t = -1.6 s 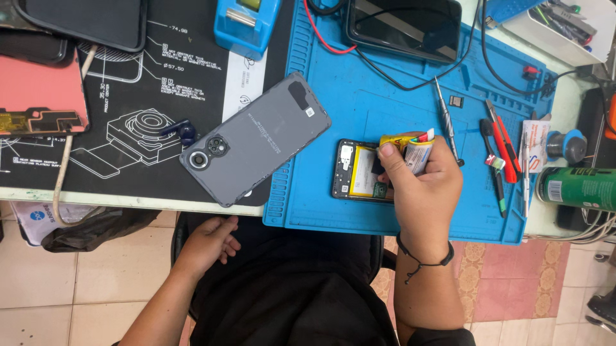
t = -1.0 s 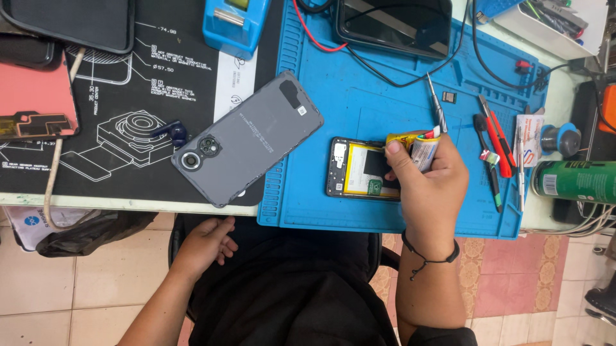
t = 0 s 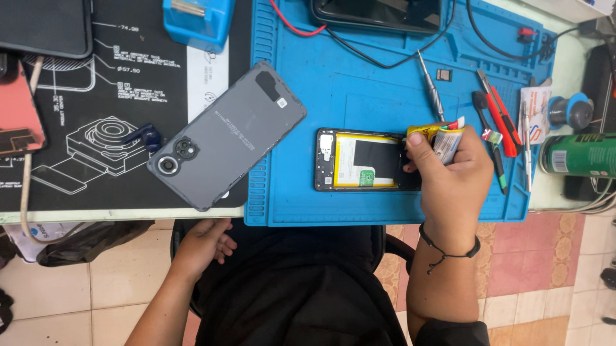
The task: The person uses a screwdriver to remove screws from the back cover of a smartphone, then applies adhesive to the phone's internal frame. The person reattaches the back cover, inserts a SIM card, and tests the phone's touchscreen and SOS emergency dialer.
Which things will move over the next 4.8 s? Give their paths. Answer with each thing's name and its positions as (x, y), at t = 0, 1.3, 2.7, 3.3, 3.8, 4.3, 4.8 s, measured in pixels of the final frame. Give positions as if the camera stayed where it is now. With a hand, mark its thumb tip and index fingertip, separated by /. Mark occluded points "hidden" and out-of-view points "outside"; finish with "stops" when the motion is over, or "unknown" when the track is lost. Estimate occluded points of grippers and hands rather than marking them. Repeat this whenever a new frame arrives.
yellow adhesive tube: (436, 138) (461, 141) (473, 165) (468, 184) (464, 194) (454, 190) (440, 187)
right hand: (414, 135)/(425, 135) (441, 137)/(450, 134) (451, 160)/(461, 151) (445, 181)/(457, 177) (442, 193)/(452, 188) (432, 192)/(442, 187) (419, 190)/(428, 183)

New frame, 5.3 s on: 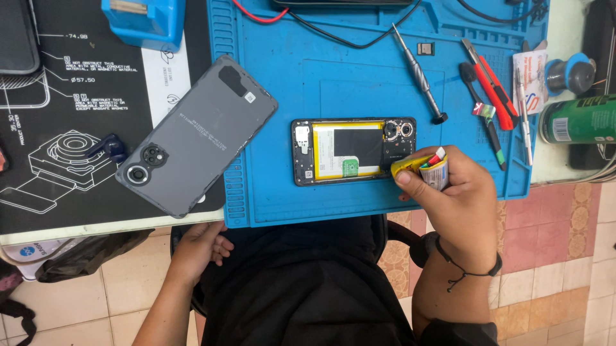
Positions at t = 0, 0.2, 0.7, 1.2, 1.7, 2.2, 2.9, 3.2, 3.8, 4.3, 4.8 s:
yellow adhesive tube: (423, 166) (419, 166) (408, 166) (400, 164) (386, 165) (373, 164) (356, 163) (349, 161) (349, 142) (349, 129) (436, 84)
right hand: (400, 174)/(411, 166) (397, 173)/(407, 165) (386, 176)/(395, 166) (378, 176)/(388, 166) (366, 177)/(373, 163) (351, 176)/(360, 160) (334, 178)/(343, 162) (325, 175)/(335, 158) (325, 153)/(338, 144) (325, 137)/(340, 133) (437, 91)/(440, 77)

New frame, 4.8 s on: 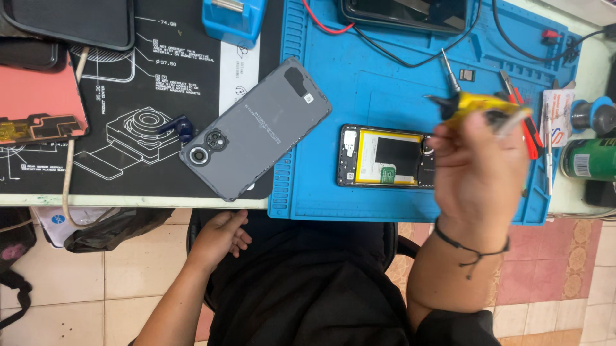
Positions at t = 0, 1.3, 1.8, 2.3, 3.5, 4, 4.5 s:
yellow adhesive tube: (478, 109) (413, 123) (428, 125) (446, 128) (481, 133) (586, 192) (451, 254)
left hand: (243, 209)/(248, 223) (242, 209)/(246, 223) (242, 209)/(246, 221) (243, 208)/(247, 221) (244, 207)/(247, 221) (291, 280)/(291, 288) (387, 301)/(383, 301)
right hand: (479, 115)/(482, 103) (389, 124)/(412, 134) (404, 127)/(421, 132) (423, 128)/(436, 130) (459, 132)/(470, 132) (590, 209)/(568, 196) (447, 270)/(432, 242)

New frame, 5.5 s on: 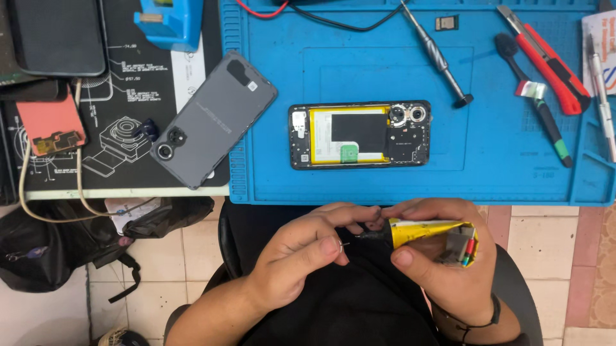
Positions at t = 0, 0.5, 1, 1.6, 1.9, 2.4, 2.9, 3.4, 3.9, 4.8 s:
yellow adhesive tube: (425, 235) (421, 237) (418, 234) (389, 216) (287, 224) (217, 152) (156, 88) (101, 31) stops
white adhesive tube cap: hidden hidden hidden (325, 233) (243, 243) (199, 185) (159, 132) (123, 84) stops
gray phone back cover: (214, 120) (214, 120) (214, 120) (214, 120) (214, 120) (225, 119) (224, 120) (260, 238) (407, 319) (356, 138)
left hand: (329, 240)/(360, 242) (329, 241)/(362, 239) (336, 243)/(348, 260) (351, 245)/(339, 212) (294, 241)/(272, 204) unknown
right hand: (395, 255)/(415, 214) (394, 257)/(412, 215) (390, 251)/(410, 212) (374, 237)/(383, 208) (328, 248)/(312, 188) (257, 148)/(207, 95) (257, 145)/(200, 81) (270, 156)/(244, 145) (399, 266)/(378, 266) (405, 185)/(428, 104)

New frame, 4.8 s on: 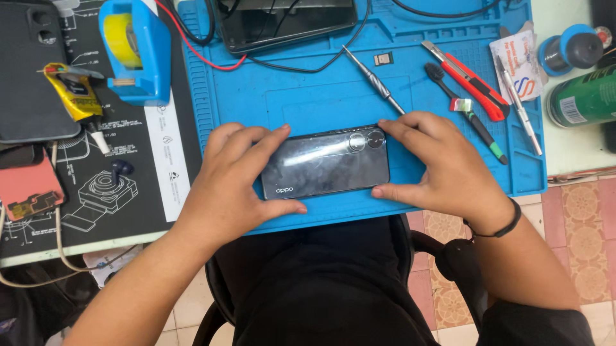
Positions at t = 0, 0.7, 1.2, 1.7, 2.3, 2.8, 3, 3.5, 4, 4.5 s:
gray phone back cover: (325, 162) (326, 161) (324, 161) (325, 161) (323, 161) (329, 160) (324, 156) (321, 160) (314, 162) (311, 190)
black smartphone body: (325, 164) (325, 164) (325, 164) (321, 166) (320, 165) (327, 163) (322, 159) (321, 164) (316, 162) (314, 188)
left hand: (300, 216)/(284, 132) (306, 209)/(282, 136) (301, 204)/(278, 140) (297, 202)/(276, 139) (297, 197)/(282, 157) (321, 208)/(315, 167) (343, 229)/(335, 175) (326, 191)/(307, 147) (315, 177)/(310, 140) (320, 203)/(304, 186)
right hand: (376, 199)/(382, 126) (375, 192)/(380, 121) (373, 196)/(384, 118) (369, 189)/(379, 124) (378, 178)/(384, 133) (380, 172)/(383, 128) (368, 179)/(367, 143) (338, 183)/(336, 133) (337, 183)/(331, 127) (341, 197)/(349, 175)

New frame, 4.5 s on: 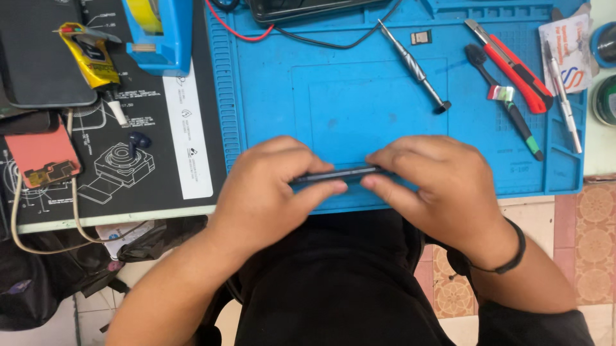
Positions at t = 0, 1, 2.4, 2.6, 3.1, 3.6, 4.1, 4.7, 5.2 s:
black smartphone body: (335, 174) (298, 161) (255, 167) (240, 157) (190, 141) (232, 116) (247, 131) (252, 134) (257, 136)
SIM card tray: (421, 37) (421, 37) (415, 41) (415, 41) (391, 79) (355, 134) (370, 176) (324, 208) (323, 203)
left hand: (343, 190)/(327, 172) (313, 185)/(249, 115) (246, 165)/(250, 132) (241, 163)/(234, 128) (202, 158)/(167, 116) (225, 114)/(216, 91) (250, 150)/(242, 96) (254, 155)/(249, 96) (269, 156)/(256, 104)
right hand: (365, 185)/(375, 163) (325, 190)/(345, 174) (422, 41)/(424, 32) (421, 44)/(423, 37) (426, 47)/(433, 34) (358, 138)/(368, 134) (374, 185)/(386, 178) (341, 222)/(339, 212) (343, 222)/(333, 210)

